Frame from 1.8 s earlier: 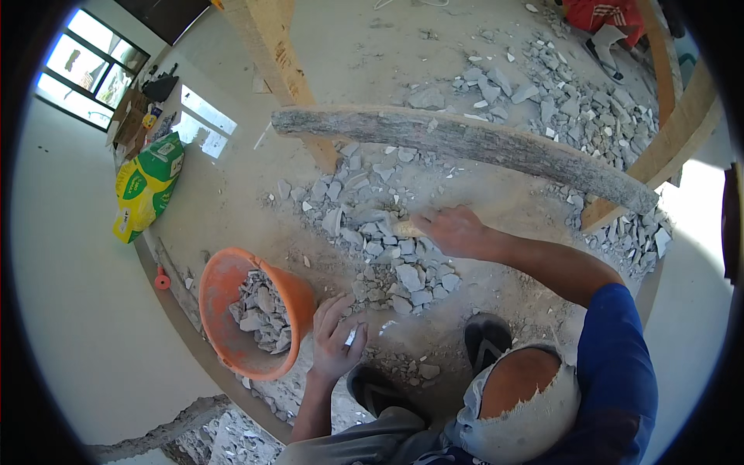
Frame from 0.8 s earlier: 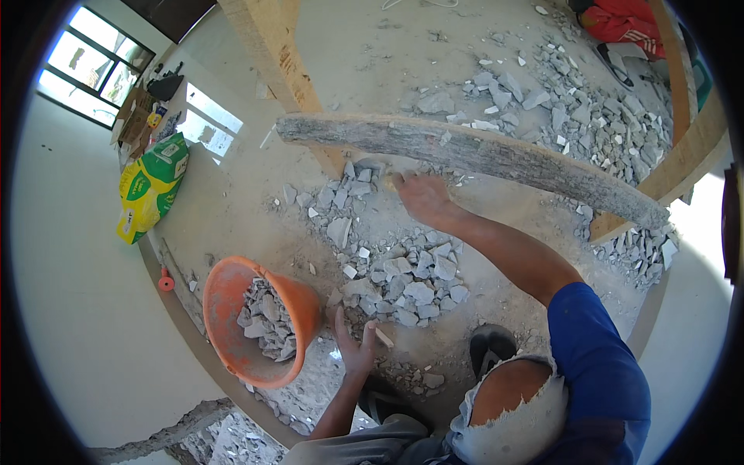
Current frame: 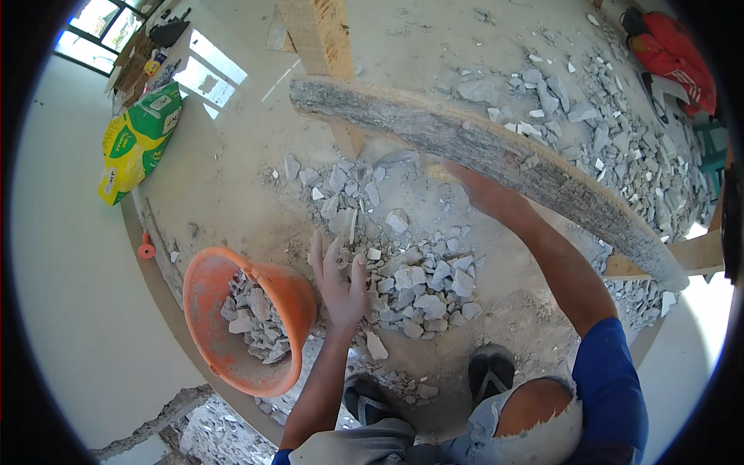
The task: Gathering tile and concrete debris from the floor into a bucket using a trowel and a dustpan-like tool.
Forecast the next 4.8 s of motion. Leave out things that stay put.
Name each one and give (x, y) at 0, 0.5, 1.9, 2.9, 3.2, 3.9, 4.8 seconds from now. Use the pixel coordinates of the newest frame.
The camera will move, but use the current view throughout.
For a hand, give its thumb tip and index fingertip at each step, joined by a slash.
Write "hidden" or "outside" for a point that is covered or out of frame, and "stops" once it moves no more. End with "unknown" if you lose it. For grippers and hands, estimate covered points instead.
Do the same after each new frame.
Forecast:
wooden-handled metal trowel: (421, 169) (398, 119) (441, 320) (507, 264) (477, 229) (328, 355) (374, 310)
left hand: (361, 257)/(341, 237) (298, 154)/(278, 164) (415, 291)/(393, 269) (300, 392)/(282, 372) (365, 325)/(322, 314) (286, 347)/(264, 311) (281, 400)/(265, 392)
right hand: (466, 173)/(448, 154) (472, 152)/(460, 134) (450, 340)/(460, 316) (524, 302)/(529, 279) (495, 264)/(503, 247) (390, 384)/(389, 356) (458, 347)/(454, 301)

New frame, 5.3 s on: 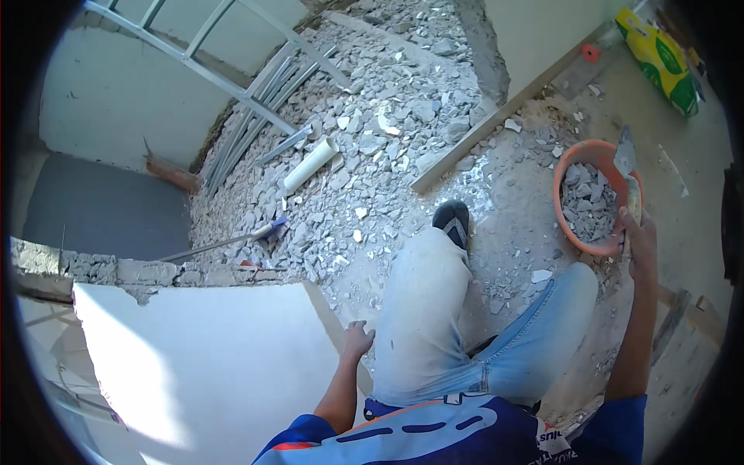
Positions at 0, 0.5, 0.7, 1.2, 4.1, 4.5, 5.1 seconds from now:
wooden-handled metal trowel: (629, 177) (501, 191) (481, 241) (488, 236) (449, 209) (449, 209) (496, 295)
orange plastic dustpan scoop: (248, 264) (248, 264) (248, 264) (242, 270) (500, 249) (536, 282) (508, 269)
left hand: (375, 327)/(368, 318) (397, 377)/(394, 367) (383, 352)/(381, 340) (266, 264)/(261, 266) (492, 220)/(507, 220) (493, 313)/(514, 311) (507, 231)/(505, 225)
right hand: (624, 207)/(622, 207) (489, 215)/(499, 208) (474, 254)/(482, 249) (497, 240)/(497, 228) unknown

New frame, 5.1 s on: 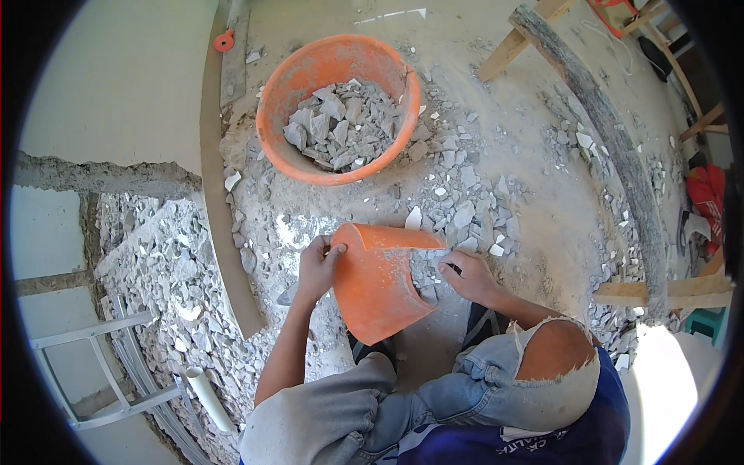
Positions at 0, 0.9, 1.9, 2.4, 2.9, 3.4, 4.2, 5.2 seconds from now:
wooden-handled metal trowel: (425, 270) (506, 254) (509, 196) (429, 230) (506, 259) (426, 237) (503, 226) (469, 125)
orange plastic dustpan scoop: (379, 279) (306, 266) (379, 236) (391, 242) (378, 243) (386, 245) (196, 211) (321, 257)
left hand: (343, 243)/(337, 241) (272, 262)/(277, 261) (352, 233)/(351, 228) (357, 229)/(355, 220) (349, 229)/(348, 223) (354, 231)/(353, 223) (180, 230)/(186, 214) (295, 261)/(293, 253)
right hand: (441, 265)/(441, 260) (517, 276)/(527, 259) (530, 225)/(533, 204) (470, 249)/(463, 229) (522, 273)/(524, 258) (469, 268)/(464, 248) (518, 264)/(522, 246) (489, 135)/(501, 137)

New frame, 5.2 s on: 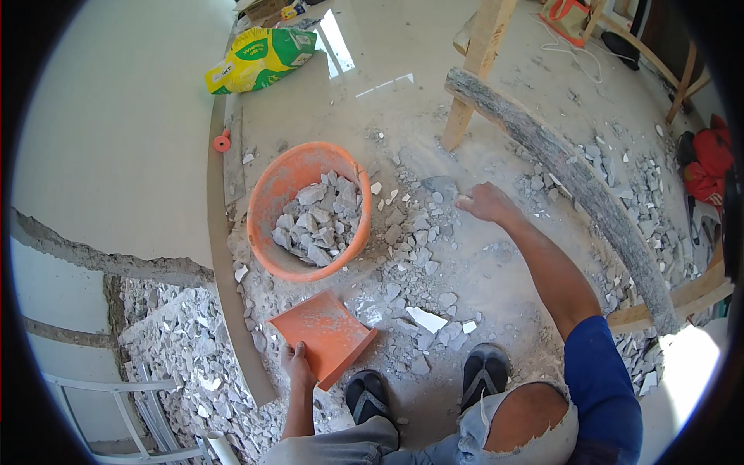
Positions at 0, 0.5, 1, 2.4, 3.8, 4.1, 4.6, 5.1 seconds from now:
wooden-handled metal trowel: (448, 192) (396, 299) (412, 309) (401, 319) (398, 294) (380, 319) (390, 289) (475, 307)
orange plastic dustpan scoop: (324, 336) (355, 313) (348, 321) (346, 337) (338, 330) (346, 333) (254, 345) (234, 215)
left hand: (301, 340)/(298, 333) (328, 309)/(326, 302) (322, 320)/(322, 319) (317, 331)/(317, 336) (309, 330)/(307, 325) (321, 329)/(319, 319) (242, 344)/(240, 329) (192, 218)/(193, 204)
right hand: (458, 200)/(474, 198) (417, 316)/(429, 304) (425, 319)/(432, 309) (413, 331)/(421, 326) (415, 305)/(424, 303) (395, 326)/(406, 327) (425, 322)/(425, 299) (490, 336)/(495, 322)

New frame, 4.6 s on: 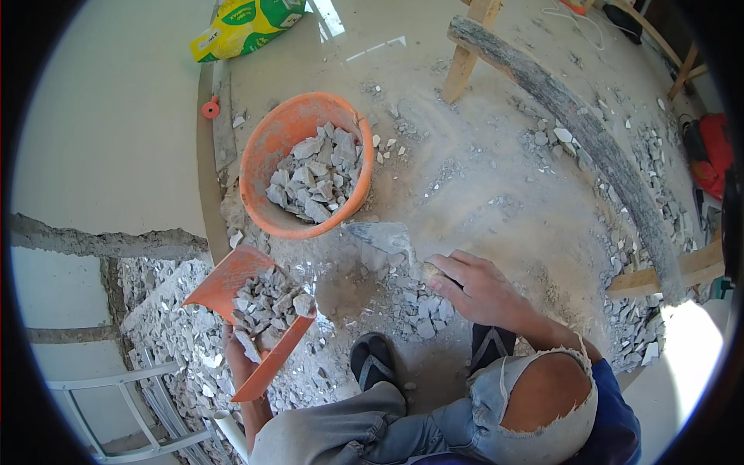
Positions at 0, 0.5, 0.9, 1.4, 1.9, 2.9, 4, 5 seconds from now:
wooden-handled metal trowel: (395, 245) (480, 266) (487, 265) (373, 264) (472, 329) (399, 300) (380, 268) (455, 342)
orange plastic dustpan scoop: (252, 316) (226, 178) (237, 315) (317, 286) (323, 294) (338, 299) (319, 311) (311, 315)
left hand: (240, 316)/(237, 301) (181, 186)/(181, 170) (215, 311)/(214, 301) (288, 276)/(288, 271) (297, 274)/(298, 273) (308, 293)/(308, 293) (299, 307)/(297, 297) (286, 300)/(285, 294)
right hand: (434, 280)/(432, 256) (496, 296)/(500, 282) (500, 287)/(503, 277) (384, 275)/(395, 268) (500, 333)/(503, 319) (410, 317)/(417, 297) (396, 283)/(404, 271) (488, 343)/(477, 332)

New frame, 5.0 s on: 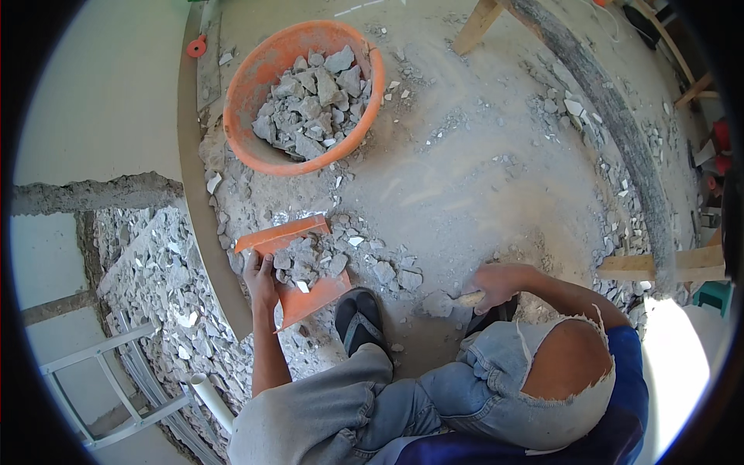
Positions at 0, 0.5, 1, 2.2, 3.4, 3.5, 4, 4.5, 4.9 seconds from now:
wooden-handled metal trowel: (449, 302) (438, 242) (376, 216) (422, 221) (286, 106) (366, 64) (584, 216) (619, 140) (620, 136)
orange plastic dustpan scoop: (295, 266) (296, 267) (301, 270) (283, 278) (191, 149) (220, 118) (212, 60) (479, 105) (503, 63)
left hand: (269, 249)/(269, 242) (269, 257)/(268, 252) (281, 267)/(275, 255) (261, 277)/(254, 267) (159, 160)/(162, 144) (177, 130)/(180, 115) (155, 51)/(155, 41) (458, 91)/(458, 87) (485, 34)/(478, 30)
right hand: (483, 307)/(471, 294) (460, 278)/(456, 257) (404, 259)/(400, 229) (433, 258)/(436, 235) (317, 164)/(335, 149) (369, 125)/(369, 105) (579, 217)/(592, 212) (606, 151)/(615, 145) (610, 157)/(622, 151)

